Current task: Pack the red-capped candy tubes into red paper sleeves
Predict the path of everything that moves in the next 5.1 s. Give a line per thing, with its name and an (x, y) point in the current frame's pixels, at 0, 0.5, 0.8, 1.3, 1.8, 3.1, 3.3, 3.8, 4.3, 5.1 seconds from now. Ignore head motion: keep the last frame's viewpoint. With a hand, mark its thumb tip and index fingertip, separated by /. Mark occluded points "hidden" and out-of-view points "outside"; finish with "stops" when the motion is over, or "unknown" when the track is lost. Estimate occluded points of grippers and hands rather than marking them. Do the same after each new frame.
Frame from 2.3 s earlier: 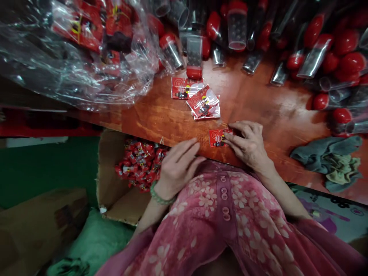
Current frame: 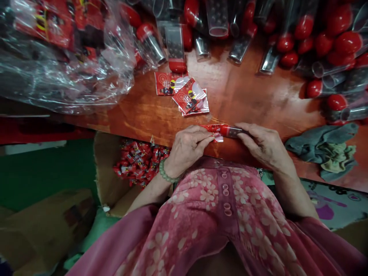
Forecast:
red printed sleeve: (214, 134) (211, 135) (208, 142) (209, 143) (210, 146) (209, 147) (210, 149) (212, 151) (190, 131) (188, 117)
red-capped clear candy tube: (233, 132) (242, 133) (230, 142) (229, 142) (225, 146) (221, 143) (223, 144) (225, 146) (214, 137) (209, 122)
left hand: (215, 138)/(217, 137) (208, 144)/(206, 142) (210, 149)/(207, 148) (211, 147)/(206, 146) (215, 151)/(210, 149) (217, 150)/(218, 147) (217, 149)/(219, 150) (225, 155)/(222, 150) (203, 136)/(209, 136) (200, 124)/(204, 133)
right hand: (238, 135)/(229, 128) (247, 137)/(242, 127) (238, 147)/(231, 135) (240, 147)/(231, 136) (237, 152)/(223, 146) (227, 146)/(215, 143) (227, 145)/(217, 143) (229, 148)/(221, 147) (218, 137)/(214, 131) (207, 132)/(204, 114)

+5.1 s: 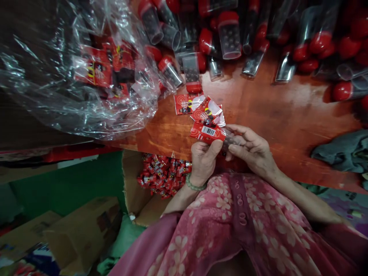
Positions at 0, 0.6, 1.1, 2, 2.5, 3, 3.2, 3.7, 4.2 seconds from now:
red printed sleeve: (207, 133) (216, 134) (219, 146) hidden hidden hidden hidden hidden hidden
red-capped clear candy tube: (230, 139) (229, 142) (225, 149) hidden hidden hidden hidden hidden hidden
red-capped clear candy tube: (286, 67) (286, 67) (286, 67) (286, 67) (286, 67) (280, 82) (278, 87) (274, 99) (270, 110)
left hand: (220, 141)/(223, 146) (223, 139)/(227, 142) (229, 155)/(231, 150) (225, 167)/(224, 152) (227, 154)/(237, 148) (227, 152)/(229, 148) (225, 154)/(230, 144) (229, 152)/(230, 149) (234, 155)/(233, 156)
right hand: (228, 148)/(222, 130) (227, 156)/(230, 136) (220, 169)/(234, 157) (233, 146)/(232, 147) (269, 109)/(260, 108) (274, 75)/(267, 68) (274, 70)/(276, 52) (287, 96)/(279, 83) (264, 118)/(269, 109)

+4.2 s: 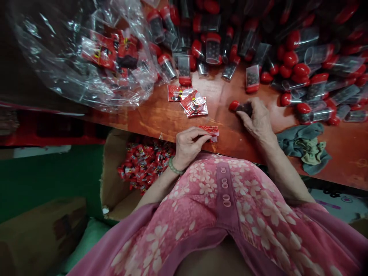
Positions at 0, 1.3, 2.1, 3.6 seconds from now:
red printed sleeve: (209, 133) (207, 145) (209, 149) (192, 115)
red-capped clear candy tube: (241, 107) (229, 145) (222, 145) (213, 125)
left hand: (211, 136)/(210, 137) (216, 148)/(216, 149) (220, 150)/(219, 150) (198, 122)/(199, 136)
right hand: (236, 112)/(241, 106) (227, 148)/(221, 143) (220, 149)/(215, 142) (211, 130)/(208, 121)

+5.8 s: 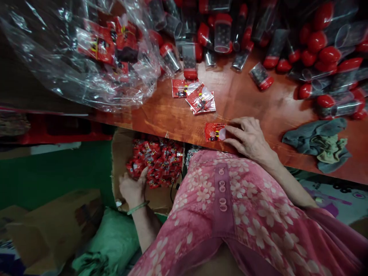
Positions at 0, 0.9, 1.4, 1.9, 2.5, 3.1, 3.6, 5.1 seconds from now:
red printed sleeve: (215, 132) (216, 127) (219, 129) (221, 128) (216, 127) (214, 129) (211, 134) (211, 138)
red-capped clear candy tube: (261, 76) (261, 76) (253, 75) (266, 101) (248, 115) (231, 122) (232, 126) (227, 128)
right hand: (223, 141)/(222, 131) (252, 110)/(250, 104) (241, 83)/(249, 72) (254, 108)/(269, 88) (244, 119)/(255, 112) (223, 126)/(230, 120) (231, 135)/(239, 124) (225, 132)/(232, 127)

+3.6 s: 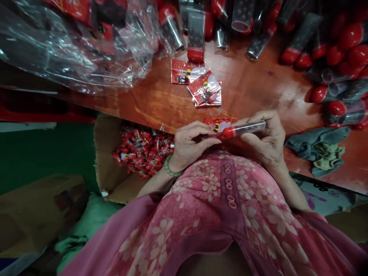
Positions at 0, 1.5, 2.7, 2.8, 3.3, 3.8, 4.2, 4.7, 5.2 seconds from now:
red printed sleeve: (216, 134) (214, 136) (221, 132) (221, 132) (223, 128) (222, 127) (225, 122) (216, 99) (215, 84)
red-capped clear candy tube: (244, 129) (235, 128) (237, 122) (237, 124) (241, 124) (239, 124) (246, 117) (243, 100) (239, 102)
left hand: (223, 143)/(216, 137) (226, 140)/(221, 145) (229, 135)/(223, 143) (230, 133)/(225, 142) (239, 128)/(232, 138) (237, 131)/(227, 136) (234, 117)/(227, 125) (232, 105)/(233, 114) (229, 97)/(225, 110)
right hand: (240, 137)/(250, 125) (232, 133)/(239, 126) (231, 123)/(238, 122) (231, 124)/(237, 123) (237, 124)/(240, 123) (233, 124)/(238, 123) (244, 114)/(247, 114) (242, 101)/(241, 99) (235, 109)/(235, 103)

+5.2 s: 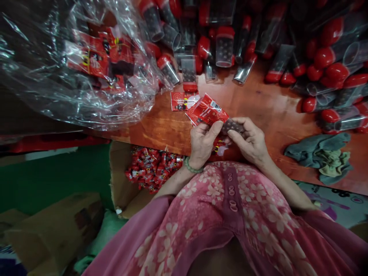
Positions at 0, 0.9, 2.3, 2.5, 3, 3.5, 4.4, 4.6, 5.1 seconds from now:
red printed sleeve: (208, 112) (207, 109) (213, 121) (212, 122) (170, 141) hidden hidden hidden hidden
red-capped clear candy tube: (230, 126) (225, 124) (216, 128) (215, 129) (174, 142) hidden hidden hidden hidden
red printed sleeve: hidden hidden hidden hidden (209, 146) (215, 144) (218, 140) stops
red-capped clear candy tube: (244, 71) (244, 71) (244, 71) (244, 71) (244, 71) (244, 71) (244, 70) (241, 74) (263, 119)
left hand: (221, 122)/(221, 130) (219, 114)/(227, 117) (222, 131)/(225, 131) (222, 133)/(225, 132) (180, 149)/(182, 147) (158, 168)/(155, 157) (213, 147)/(220, 142) (214, 147)/(219, 146) (220, 145)/(218, 147)
right hand: (228, 132)/(228, 124) (220, 132)/(222, 125) (222, 141)/(219, 126) (220, 138)/(219, 129) (213, 145)/(208, 139) (220, 152)/(218, 144) (256, 77)/(240, 68) (248, 75)/(239, 68) (254, 122)/(265, 105)

